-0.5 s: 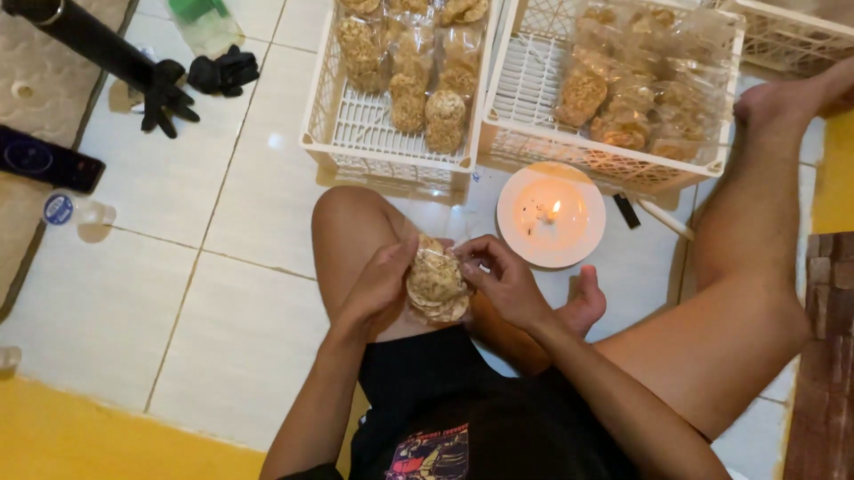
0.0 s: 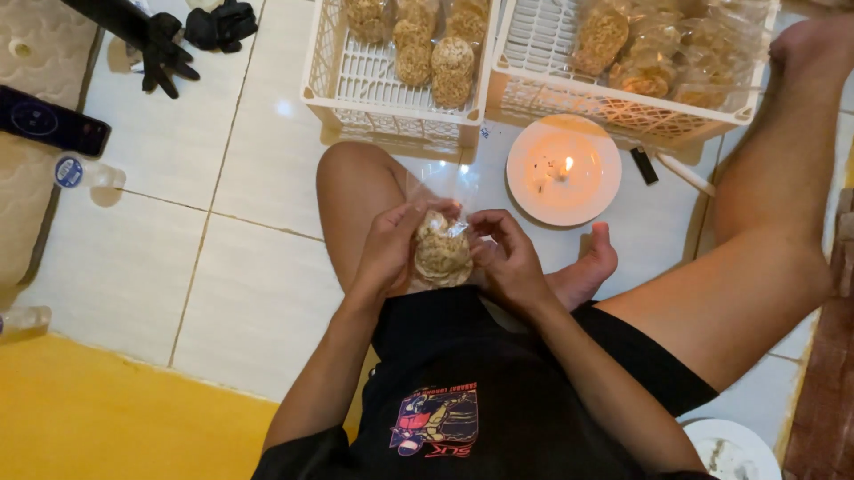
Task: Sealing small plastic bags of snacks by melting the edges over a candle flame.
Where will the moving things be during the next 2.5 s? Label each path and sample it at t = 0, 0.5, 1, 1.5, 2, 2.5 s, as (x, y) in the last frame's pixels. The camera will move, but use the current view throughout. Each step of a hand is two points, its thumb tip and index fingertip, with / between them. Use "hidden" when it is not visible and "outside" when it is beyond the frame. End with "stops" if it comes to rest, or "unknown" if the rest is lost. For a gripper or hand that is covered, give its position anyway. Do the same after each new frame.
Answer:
clear plastic bag of round crackers: (442, 249) (438, 262) (440, 270) (436, 270) (437, 280) (435, 269)
left hand: (429, 204)/(444, 205) (434, 217)/(448, 209) (446, 256)/(445, 222) (438, 259)/(437, 240) (425, 278)/(427, 270) (429, 252)/(431, 225)
right hand: (473, 245)/(474, 221) (466, 248)/(458, 237) (461, 249)/(466, 240) (455, 253)/(462, 240) (451, 266)/(446, 251) (470, 227)/(461, 236)

